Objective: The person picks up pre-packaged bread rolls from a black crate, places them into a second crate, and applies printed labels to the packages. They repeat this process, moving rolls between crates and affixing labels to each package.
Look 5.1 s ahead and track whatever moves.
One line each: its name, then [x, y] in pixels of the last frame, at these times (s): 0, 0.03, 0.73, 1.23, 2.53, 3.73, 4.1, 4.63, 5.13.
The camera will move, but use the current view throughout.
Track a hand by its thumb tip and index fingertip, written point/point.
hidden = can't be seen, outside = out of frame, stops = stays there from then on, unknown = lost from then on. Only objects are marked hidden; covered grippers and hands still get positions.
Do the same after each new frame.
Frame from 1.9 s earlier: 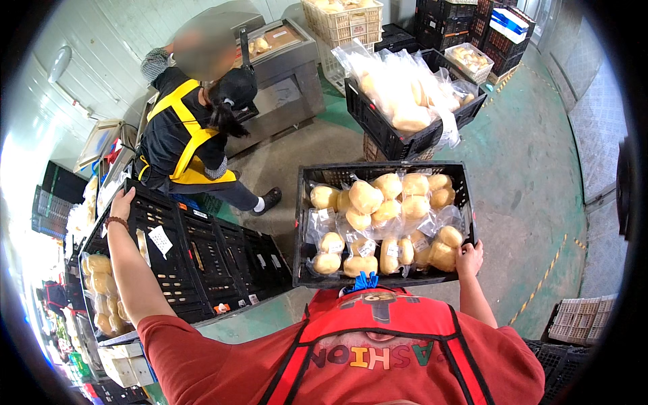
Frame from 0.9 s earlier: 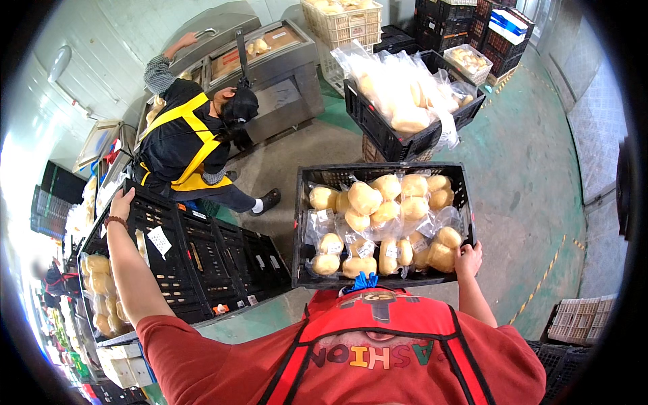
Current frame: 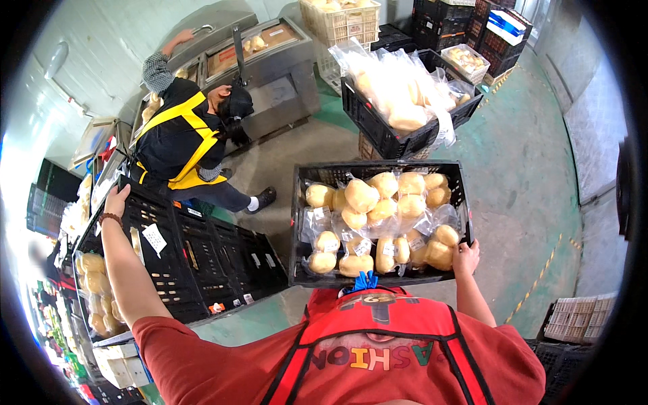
left hand: [127, 185]/[123, 185] [128, 184]/[124, 185] [130, 185]/[125, 185] [128, 185]/[121, 187] [135, 193]/[122, 184] outside outside outside outside

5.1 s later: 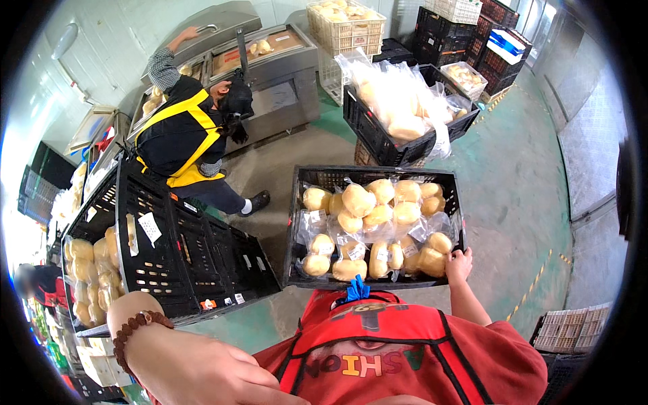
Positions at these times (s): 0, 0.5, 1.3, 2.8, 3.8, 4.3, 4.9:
left hand: outside/[299, 403] outside outside [167, 221]/[168, 201] [158, 221]/[160, 202] [148, 218]/[150, 203] [153, 205]/[153, 196]
right hand: [450, 255]/[454, 256] [450, 255]/[454, 257] [451, 255]/[455, 257] [451, 254]/[455, 257] [451, 256]/[455, 256] [450, 260]/[452, 258] [449, 249]/[455, 241]

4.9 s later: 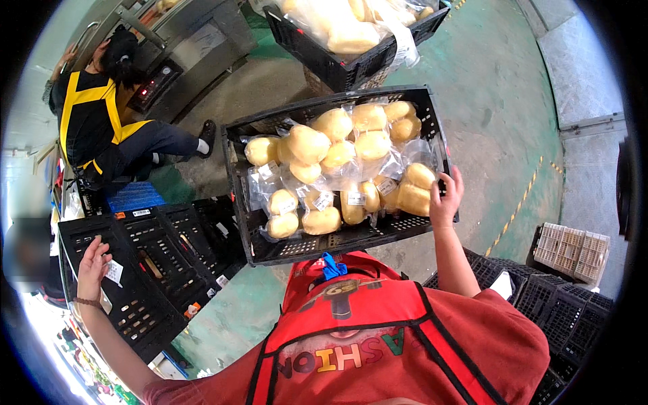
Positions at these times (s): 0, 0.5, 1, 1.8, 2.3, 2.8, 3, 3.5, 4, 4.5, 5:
clear pack of two yellow rolls: hidden hidden hidden [84, 301] [84, 301] [82, 301] [76, 310] hidden [199, 285] [354, 203] [387, 192]
bunch of bagged yellow rolls: hidden hidden hidden [92, 320] [92, 320] [90, 322] [82, 331] hidden [113, 376] [362, 239] [350, 211]
left hand: [99, 253]/[98, 238] [102, 252]/[102, 235] [102, 258]/[101, 240] [59, 306]/[52, 298] [103, 320]/[97, 321] [89, 325]/[89, 327] [76, 331]/[80, 335] unknown
right hand: [432, 184]/[438, 175] [307, 158]/[320, 128] [316, 191]/[310, 160] [328, 132]/[330, 111] [278, 186]/[277, 165] [232, 205]/[229, 183] [239, 204]/[237, 183] [232, 212]/[231, 189] [210, 261]/[170, 199] [351, 224]/[351, 208] [388, 199]/[402, 200]

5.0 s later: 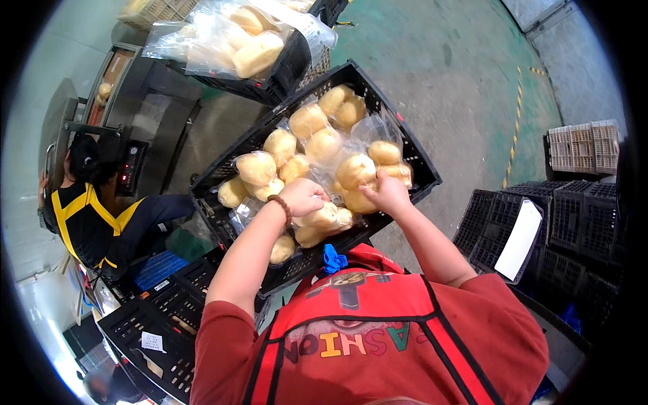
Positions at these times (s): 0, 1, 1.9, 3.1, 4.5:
left hand: [319, 204]/[323, 201] [323, 217]/[299, 214] [266, 280]/[255, 264] [168, 382]/[169, 380] [155, 379]/[155, 380]
right hand: [361, 189]/[379, 182] [383, 166]/[399, 139] [372, 167]/[381, 140] [192, 361]/[178, 358] outside

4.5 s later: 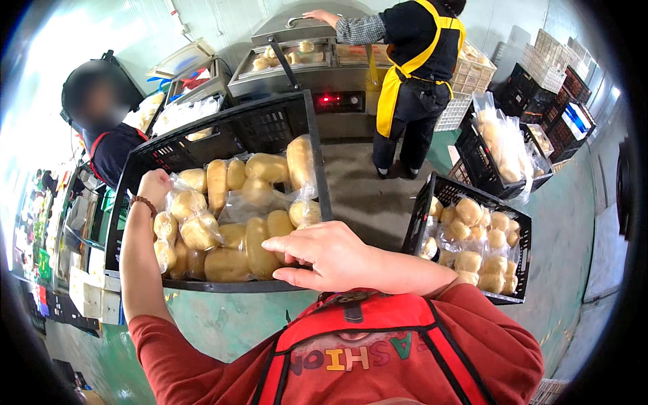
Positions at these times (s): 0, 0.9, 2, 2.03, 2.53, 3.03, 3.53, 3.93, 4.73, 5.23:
clear packaged large yellow rolls: [194, 217] [196, 165] [217, 147] [218, 146] [231, 130] [230, 132] [250, 111] [427, 206] [453, 255] [439, 259]
clear pack of two oval rolls: [165, 240] [180, 209] [161, 204] [162, 205] [176, 200] [178, 203] [179, 196] [138, 205] [283, 126] [455, 230]
left hand: [169, 183]/[166, 184] [156, 152]/[150, 153] [111, 163]/[107, 151] [112, 163]/[108, 152] [127, 157]/[124, 148] [132, 155]/[129, 147] [129, 151]/[127, 143] [85, 175]/[77, 171] outside [435, 208]/[435, 204]
right hand: [281, 275]/[269, 247] [207, 209]/[211, 140] [234, 111]/[215, 122] [235, 109]/[215, 121] [258, 97]/[229, 106] [255, 97]/[226, 107] [291, 80]/[259, 83] [464, 199]/[434, 189] [460, 256]/[461, 255] [445, 256]/[451, 256]

